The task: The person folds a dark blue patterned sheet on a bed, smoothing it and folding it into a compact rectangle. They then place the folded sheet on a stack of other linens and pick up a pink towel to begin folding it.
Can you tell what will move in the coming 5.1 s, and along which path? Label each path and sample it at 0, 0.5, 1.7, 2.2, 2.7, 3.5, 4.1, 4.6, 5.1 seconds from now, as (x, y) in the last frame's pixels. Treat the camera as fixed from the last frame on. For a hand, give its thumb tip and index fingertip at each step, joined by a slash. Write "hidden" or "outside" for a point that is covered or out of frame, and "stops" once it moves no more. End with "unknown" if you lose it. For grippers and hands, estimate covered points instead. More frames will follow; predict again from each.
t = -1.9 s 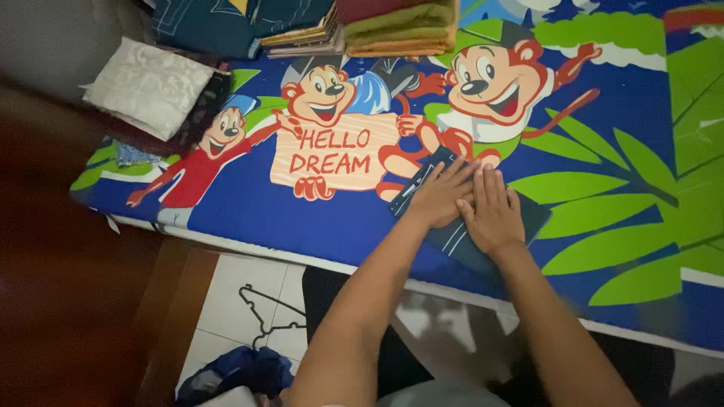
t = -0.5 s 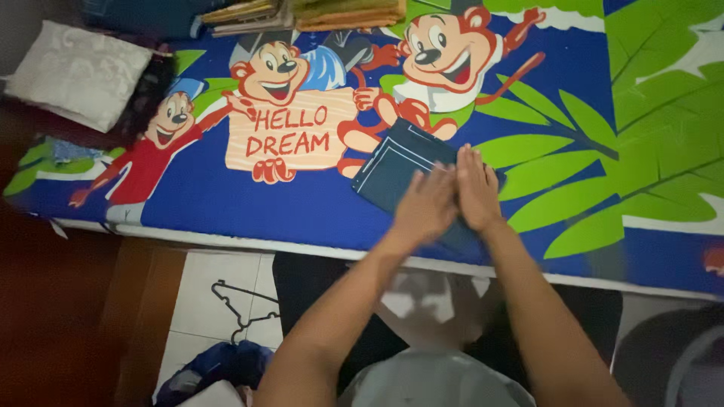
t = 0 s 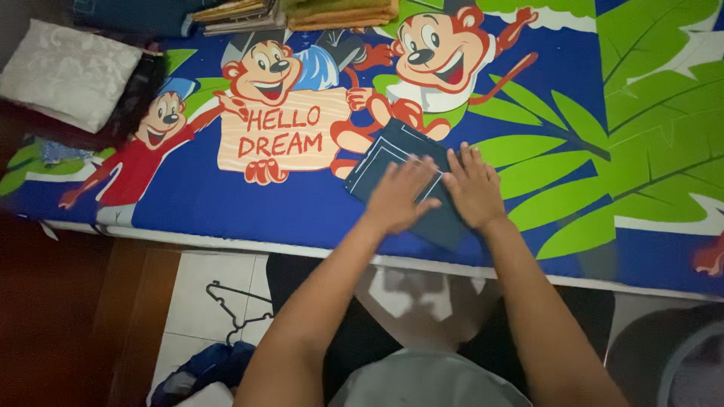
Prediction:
dark blue patterned sheet: (419, 184) (418, 180) (434, 182) (432, 184) (431, 177) (430, 191) (430, 179) (421, 195) (292, 84)
left hand: (439, 204)/(435, 163) (373, 191)/(350, 186) (432, 165)/(431, 136) (426, 176)/(415, 146) (428, 196)/(418, 166) (421, 172)/(409, 141) (402, 202)/(384, 176) (373, 217)/(373, 177) (254, 110)/(258, 83)
right hand: (446, 175)/(455, 148) (435, 175)/(456, 150) (428, 166)/(443, 137) (428, 163)/(449, 134) (438, 196)/(454, 165) (443, 177)/(465, 147) (455, 190)/(481, 172) (465, 205)/(477, 181) (328, 104)/(342, 53)

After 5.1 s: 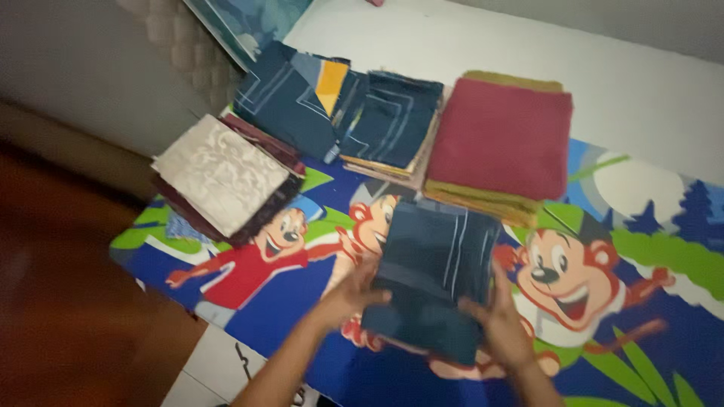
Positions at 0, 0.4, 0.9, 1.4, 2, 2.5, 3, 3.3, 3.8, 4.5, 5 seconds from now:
dark blue patterned sheet: (433, 279) (407, 88) (405, 109) (378, 108) stops
left hand: (392, 300)/(399, 261) (363, 123)/(355, 98) (371, 141)/(364, 125) (351, 130)/(342, 114) outside/(531, 398) outside outside outside outside outside outside
right hand: (461, 306)/(490, 259) (423, 120)/(454, 76) (420, 136)/(444, 105) (366, 163)/(372, 137) outside/(538, 389) outside outside outside outside outside outside

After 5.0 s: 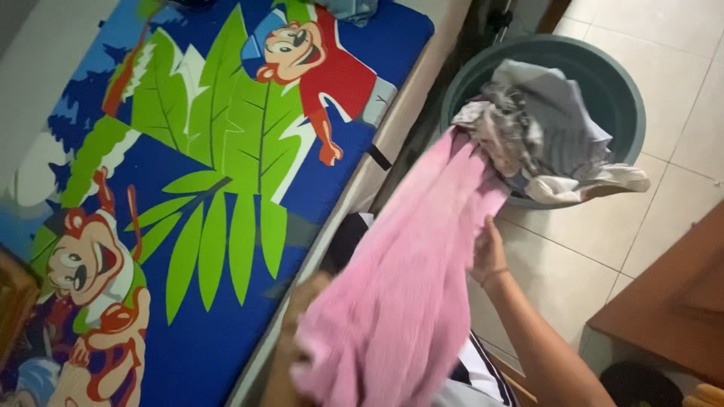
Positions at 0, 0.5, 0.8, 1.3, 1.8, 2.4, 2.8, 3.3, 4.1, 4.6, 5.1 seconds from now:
pink towel: (407, 277) (342, 202) (293, 215) (193, 218) (255, 222) (237, 224) (255, 212) (251, 213) (263, 241) (232, 272) (239, 236)
left hand: (302, 267)/(308, 255) (130, 306)/(126, 295) (40, 333)/(32, 327) outside outside outside outside outside outside outside outside
right hand: (496, 218)/(482, 220) (361, 102)/(394, 58) (297, 114)/(318, 64) (228, 120)/(229, 90) (285, 281)/(249, 253) unknown

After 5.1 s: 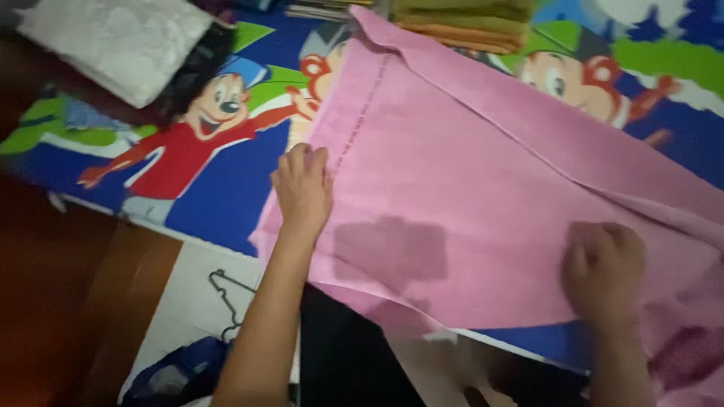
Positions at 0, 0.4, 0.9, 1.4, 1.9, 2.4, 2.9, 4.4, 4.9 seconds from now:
pink towel: (498, 203) (531, 229) (561, 228) (555, 224) (555, 246) (550, 244) (580, 261) (650, 282) (584, 286)
left hand: (335, 178)/(326, 151) (494, 156)/(500, 134) (581, 196)/(598, 158) (554, 239)/(559, 210) (602, 187)/(610, 165) (683, 157)/(700, 149) outside (717, 174)/outside (545, 141)/(550, 135)
right hand: (569, 230)/(575, 227) (719, 250)/outside (617, 285)/(626, 264) (611, 342)/(618, 324) outside outside outside outside outside

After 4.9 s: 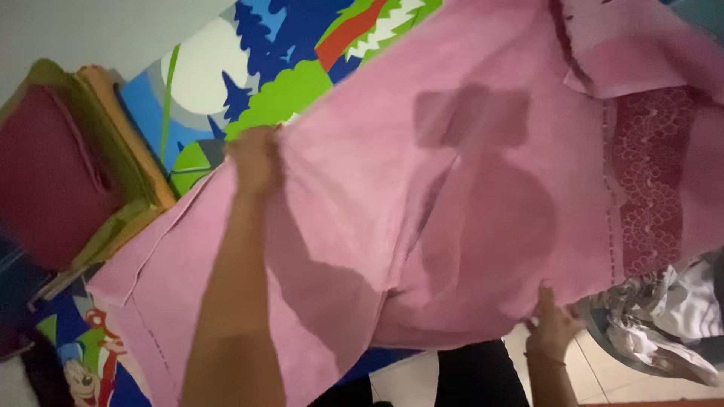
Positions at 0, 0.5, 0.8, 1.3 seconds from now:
pink towel: (407, 215) (397, 217) (401, 213) (423, 186)
left hand: (266, 145)/(265, 134) (206, 170)/(193, 162) (385, 152)/(381, 115) outside
right hand: (539, 288)/(563, 301) (499, 301)/(496, 309) (550, 295)/(580, 288) (687, 197)/(696, 201)

